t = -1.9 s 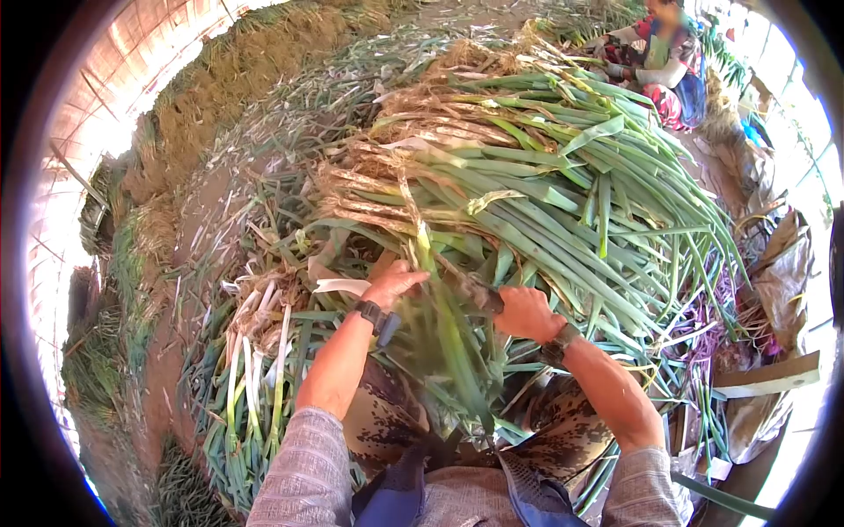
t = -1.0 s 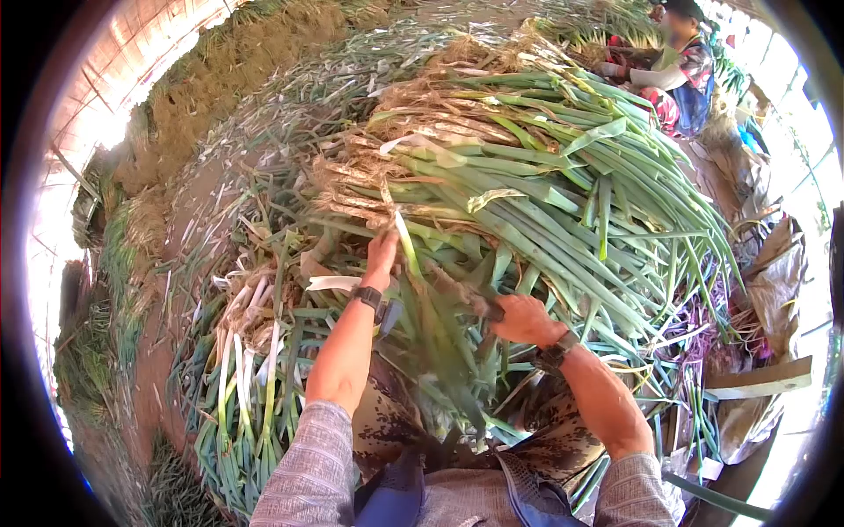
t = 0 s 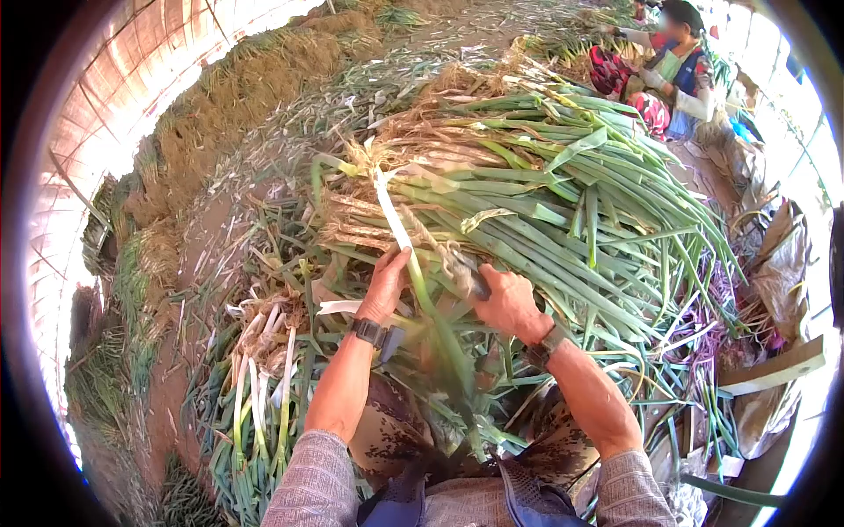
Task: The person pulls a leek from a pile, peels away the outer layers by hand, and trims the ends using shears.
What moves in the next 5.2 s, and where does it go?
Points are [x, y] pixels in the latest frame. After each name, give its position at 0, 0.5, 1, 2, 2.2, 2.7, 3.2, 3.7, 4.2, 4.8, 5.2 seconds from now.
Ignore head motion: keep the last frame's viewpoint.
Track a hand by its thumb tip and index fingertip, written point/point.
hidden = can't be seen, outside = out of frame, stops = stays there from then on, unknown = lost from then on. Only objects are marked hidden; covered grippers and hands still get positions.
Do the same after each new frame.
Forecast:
black-handled trimming tool: [467, 277] [456, 274] [461, 264] [465, 304] [466, 304] [477, 310] [491, 305] [482, 281] [431, 244] [384, 232] [380, 221]
leek with roots: [417, 277] [415, 276] [415, 278] [361, 207] [337, 191] [389, 274] [308, 310] [284, 392] [277, 393] stops
pair of leeks: hidden hidden hidden hidden hidden hidden hidden hidden [430, 271] [428, 254] [422, 247]
left hand: [405, 246]/[413, 240] [412, 249]/[415, 246] [413, 252]/[414, 252] [352, 206]/[366, 184] [347, 208]/[356, 183] [398, 326]/[412, 320] [312, 323]/[322, 323] [288, 346]/[282, 347] [403, 250]/[415, 246] [391, 253]/[390, 252] [376, 232]/[377, 233]
right hand: [476, 291]/[482, 279] [465, 284]/[473, 271] [470, 282]/[480, 271] [473, 317]/[479, 297] [477, 317]/[482, 299] [496, 324]/[497, 306] [510, 320]/[514, 304] [503, 289]/[507, 279] [447, 246]/[452, 239] [393, 231]/[400, 224] [378, 226]/[394, 216]

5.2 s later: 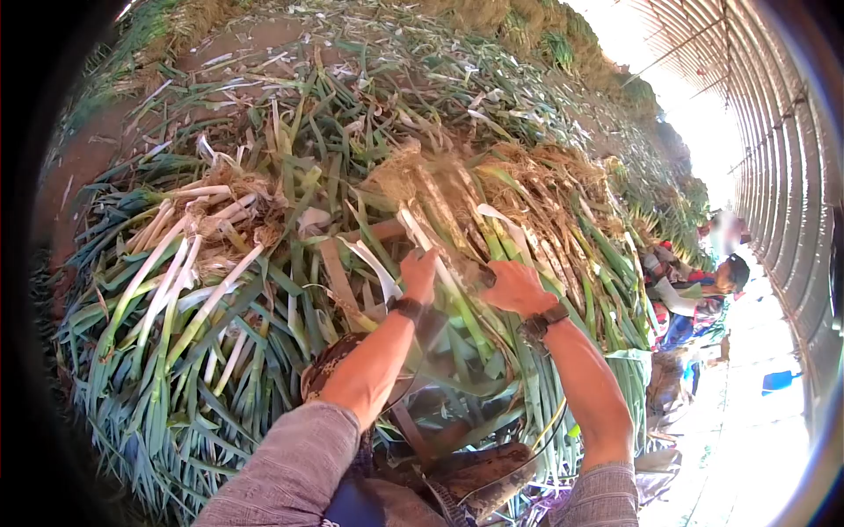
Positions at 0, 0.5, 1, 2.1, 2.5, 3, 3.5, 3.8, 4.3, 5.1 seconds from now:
black-handled trimming tool: [475, 273] [497, 312] [529, 352] [506, 320] [501, 307] [519, 298] [505, 274] [530, 323] [510, 316] [529, 331]
pair of leeks: [462, 303] [467, 322] [459, 320] [457, 336] [457, 326] [477, 310] [477, 307] [471, 315] [464, 314] [468, 320]
left hand: [433, 246]/[430, 244] [453, 289]/[455, 290] [430, 260]/[427, 264] [453, 289]/[454, 285] [446, 269]/[444, 264] [449, 239]/[460, 244] [450, 243]/[458, 251] [442, 243]/[451, 248] [428, 240]/[447, 243] [437, 243]/[446, 248]
right hand: [474, 281]/[487, 277] [509, 320]/[514, 307] [547, 364]/[549, 357] [522, 330]/[526, 324] [514, 319]/[518, 307] [520, 307]/[528, 298] [509, 286]/[517, 276] [539, 327]/[543, 323] [516, 325]/[522, 316] [537, 342]/[542, 337]

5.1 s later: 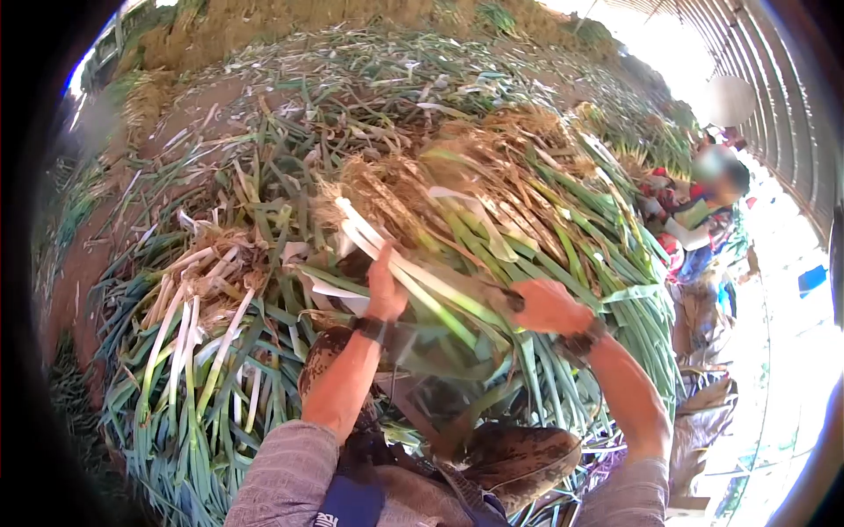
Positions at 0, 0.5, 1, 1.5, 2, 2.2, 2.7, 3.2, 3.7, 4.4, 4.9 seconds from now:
black-handled trimming tool: [498, 298] [549, 356] [489, 355] [482, 373] [489, 341] [489, 348] [471, 361] [480, 374] [483, 382] [477, 375] [471, 372]
pair of leeks: [446, 303] [310, 202] [62, 299] [142, 349] stops
loose green leek leaf: hidden hidden hidden [426, 298] [414, 248] [341, 39] hidden hidden hidden hidden hidden
slender leek: hidden hidden hidden hidden [442, 328] [442, 328] [442, 328] [439, 337] [433, 342] [428, 370] [446, 368]
left hand: [387, 239]/[399, 240] [165, 69]/[186, 75] unknown
right hand: [508, 307]/[516, 300] [574, 377]/[575, 366] [516, 375]/[522, 363] [506, 393]/[513, 381] [504, 363]/[508, 352] [507, 371]/[509, 361] [493, 378]/[494, 369] [494, 386]/[499, 371] [498, 392]/[502, 385] [496, 393]/[498, 382] [488, 388]/[491, 376]

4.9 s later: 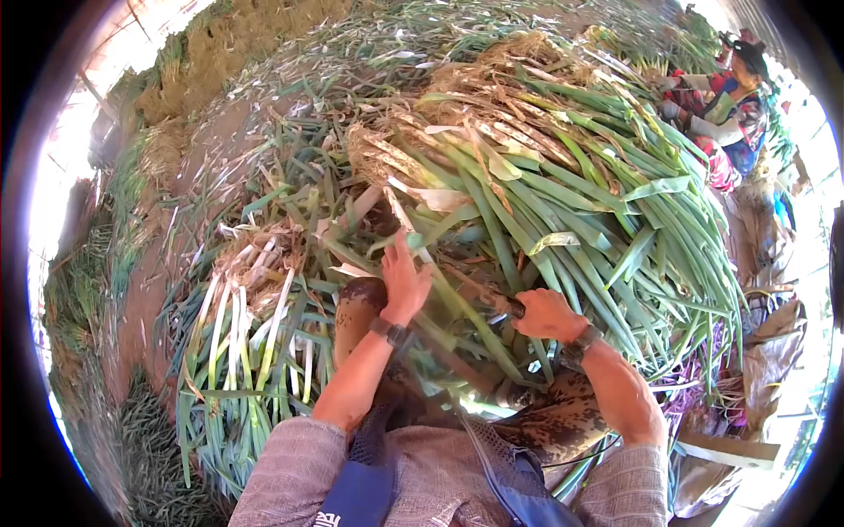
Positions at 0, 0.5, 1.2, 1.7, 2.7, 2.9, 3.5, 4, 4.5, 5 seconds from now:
black-handled trimming tool: [498, 302] [491, 276] [477, 268] [486, 244] [476, 266] [476, 262] [525, 242] [535, 246] [548, 236] [647, 206]
slender leek: [446, 290] [444, 290] [433, 268] [448, 259] [426, 282] [437, 289] [327, 263] [97, 314] [202, 362] hidden
left hand: [418, 257]/[399, 226] [428, 258]/[418, 256] [394, 205]/[401, 194] [423, 222]/[429, 212] [376, 212]/[401, 211] [400, 226]/[411, 224] [237, 170]/[257, 168] [88, 237]/[87, 229] [382, 180]/[381, 180] [544, 115]/[545, 110]
right hand: [517, 317]/[522, 305] [507, 296]/[513, 288] [493, 286]/[500, 265] [501, 258]/[509, 245] [496, 281]/[504, 262] [494, 281]/[503, 263] [543, 265]/[547, 252] [556, 263]/[562, 250] [563, 254]/[568, 247] [662, 228]/[668, 227]

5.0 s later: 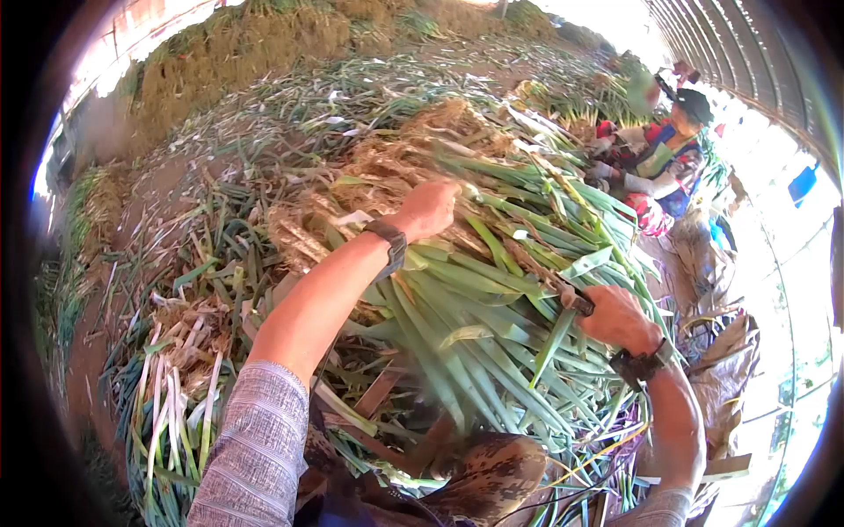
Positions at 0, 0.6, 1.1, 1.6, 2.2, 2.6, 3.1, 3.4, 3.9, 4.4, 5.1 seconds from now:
black-handled trimming tool: [562, 291] [606, 300] [602, 299] [564, 377] [586, 398] [578, 390] [539, 389] [521, 380] [535, 388] [490, 370] [416, 314]
bunch of unpeeled leeks: [455, 257] [467, 254] [471, 275] [454, 312] [454, 324] [467, 332] stops
thick leek with roots: hidden hidden hidden hidden hidden hidden [423, 320] [423, 320] [437, 328] [415, 326] [404, 323]
left hand: [454, 201]/[456, 195] [511, 211]/[482, 211] [516, 225]/[492, 235] [462, 306]/[473, 277] [431, 302]/[431, 268] [464, 325]/[466, 307] [409, 366]/[413, 349] [395, 324]/[376, 306] [427, 312]/[427, 321] [410, 334]/[410, 333] [412, 328]/[413, 328]
right hand: [578, 313]/[586, 309] [619, 328]/[631, 321] [612, 330]/[624, 318] [576, 401]/[583, 385] [587, 430]/[599, 407] [603, 412]/[605, 402] [553, 413]/[561, 397] [535, 409]/[540, 394] [553, 411]/[554, 389] [515, 387]/[520, 373] [432, 327]/[442, 313]

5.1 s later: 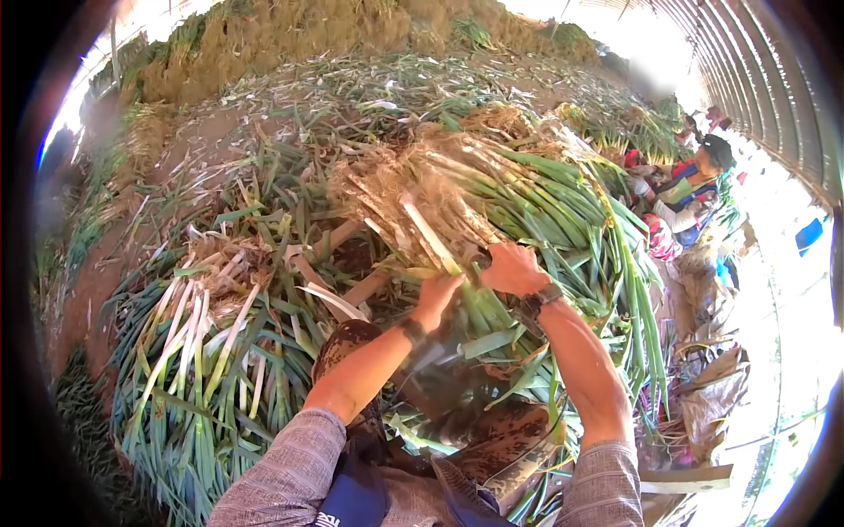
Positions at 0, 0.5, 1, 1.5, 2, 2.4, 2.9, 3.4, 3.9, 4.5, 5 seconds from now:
black-handled trimming tool: [475, 257] [481, 291] [507, 352] [497, 341] [486, 346] [484, 343] [484, 361] [455, 376] [458, 363] [451, 355] [443, 362]
thick leek with roots: [455, 271] [428, 265] [431, 274] [430, 285] [414, 295] [416, 297] [425, 313] [412, 350] [422, 344] [419, 354] [413, 353]
left hand: [463, 274]/[461, 278] [427, 267]/[431, 268] [412, 252]/[432, 259] [424, 277]/[430, 274] [398, 270]/[386, 266] [396, 266]/[392, 268] [393, 271]/[410, 271] [370, 286]/[402, 304] [403, 305]/[427, 309] [418, 315]/[423, 346] [408, 305]/[415, 340]
right hand: [487, 267]/[494, 260] [495, 304]/[504, 295] [515, 363]/[529, 356] [504, 356]/[511, 346] [499, 360]/[503, 348] [494, 362]/[499, 345] [489, 374]/[496, 365] [462, 388]/[470, 373] [466, 377]/[474, 365] [461, 369]/[469, 357] [458, 371]/[463, 360]

